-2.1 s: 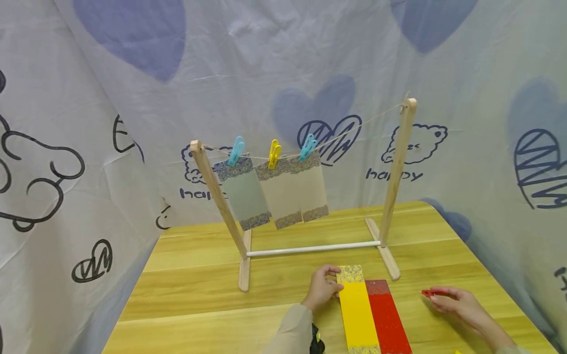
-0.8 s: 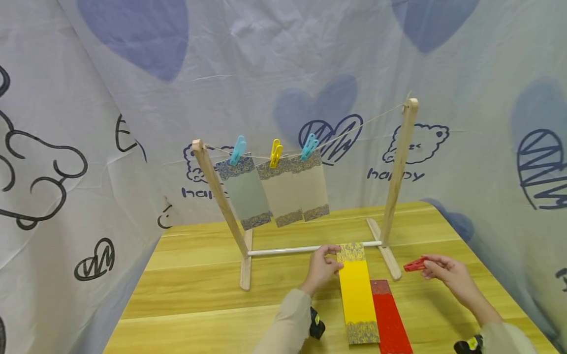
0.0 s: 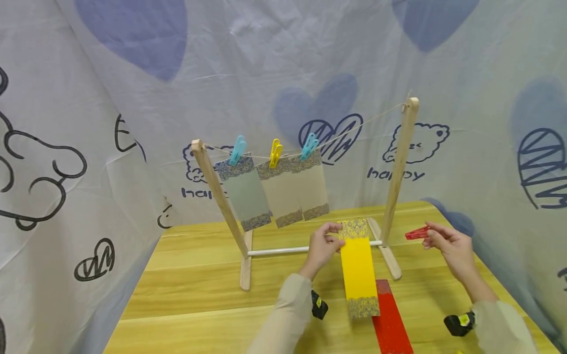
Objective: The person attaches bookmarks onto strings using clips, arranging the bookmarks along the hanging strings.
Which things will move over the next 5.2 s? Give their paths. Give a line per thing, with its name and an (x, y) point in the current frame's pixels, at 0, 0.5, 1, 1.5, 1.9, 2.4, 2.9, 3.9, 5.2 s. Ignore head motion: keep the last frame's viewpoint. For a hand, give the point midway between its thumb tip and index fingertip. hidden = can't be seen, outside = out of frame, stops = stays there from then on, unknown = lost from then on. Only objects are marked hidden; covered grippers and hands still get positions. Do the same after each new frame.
yellow bookmark: (359, 267) (362, 249) (363, 235) (360, 222) (357, 211) (352, 202) (351, 197) (345, 188) (344, 186)
red clothespin: (418, 233) (419, 208) (408, 186) (403, 162) (394, 142) (367, 127) (348, 128) (342, 137) (340, 140)
left hand: (340, 231) (343, 214) (346, 200) (342, 188) (338, 180) (332, 173) (329, 169) (323, 163) (323, 164)
right hand: (421, 228) (417, 201) (407, 181) (403, 158) (395, 139) (368, 122) (349, 120) (341, 126) (336, 130)

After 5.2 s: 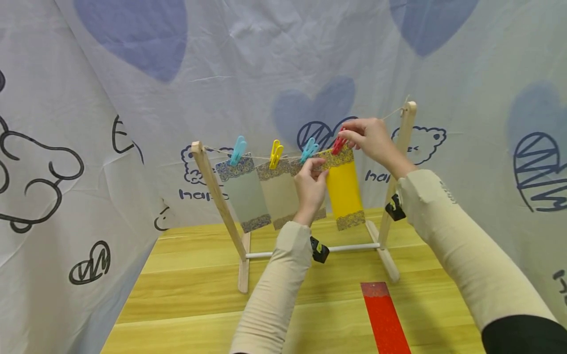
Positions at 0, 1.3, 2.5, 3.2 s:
left hand: (323, 166) (321, 184) (324, 209) (332, 237)
right hand: (335, 133) (352, 139) (397, 188) (410, 226)

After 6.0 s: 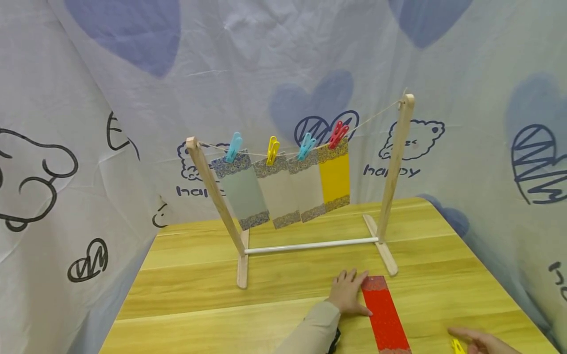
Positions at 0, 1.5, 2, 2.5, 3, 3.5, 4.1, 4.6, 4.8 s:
red bookmark: (385, 317) (385, 314) (385, 314) (382, 315) (381, 310) (382, 305) (380, 295) (379, 285) (379, 279)
yellow clothespin: (458, 347) hidden hidden (457, 335) (456, 317) (452, 302) (444, 287) (440, 272) (441, 262)
left hand: (365, 286) (370, 291) (367, 287) (358, 278) (356, 273) (355, 266) (355, 254) (353, 240) (354, 235)

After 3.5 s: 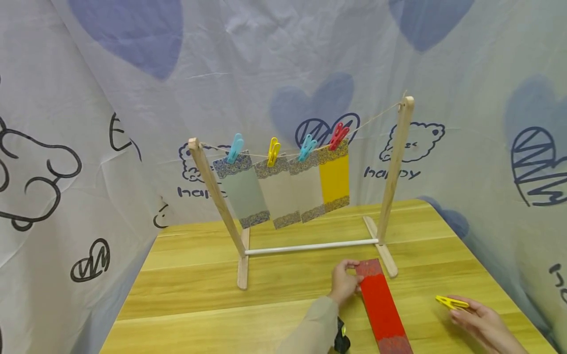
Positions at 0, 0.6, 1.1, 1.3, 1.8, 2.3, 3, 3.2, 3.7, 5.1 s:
red bookmark: (382, 306) (380, 295) (379, 285) (379, 280) (376, 262) (373, 240) (377, 219) (375, 212) (374, 208) hidden
yellow clothespin: (452, 303) (444, 288) (440, 273) (440, 263) (443, 243) (447, 217) (448, 188) (446, 178) (436, 155) hidden
left hand: (356, 267) (356, 256) (353, 242) (354, 236) (354, 220) (355, 201) (355, 180) (354, 174) (351, 171) unknown
right hand: (441, 298) (436, 282) (438, 266) (436, 257) (438, 238) (443, 215) (442, 183) (442, 174) (436, 155) unknown

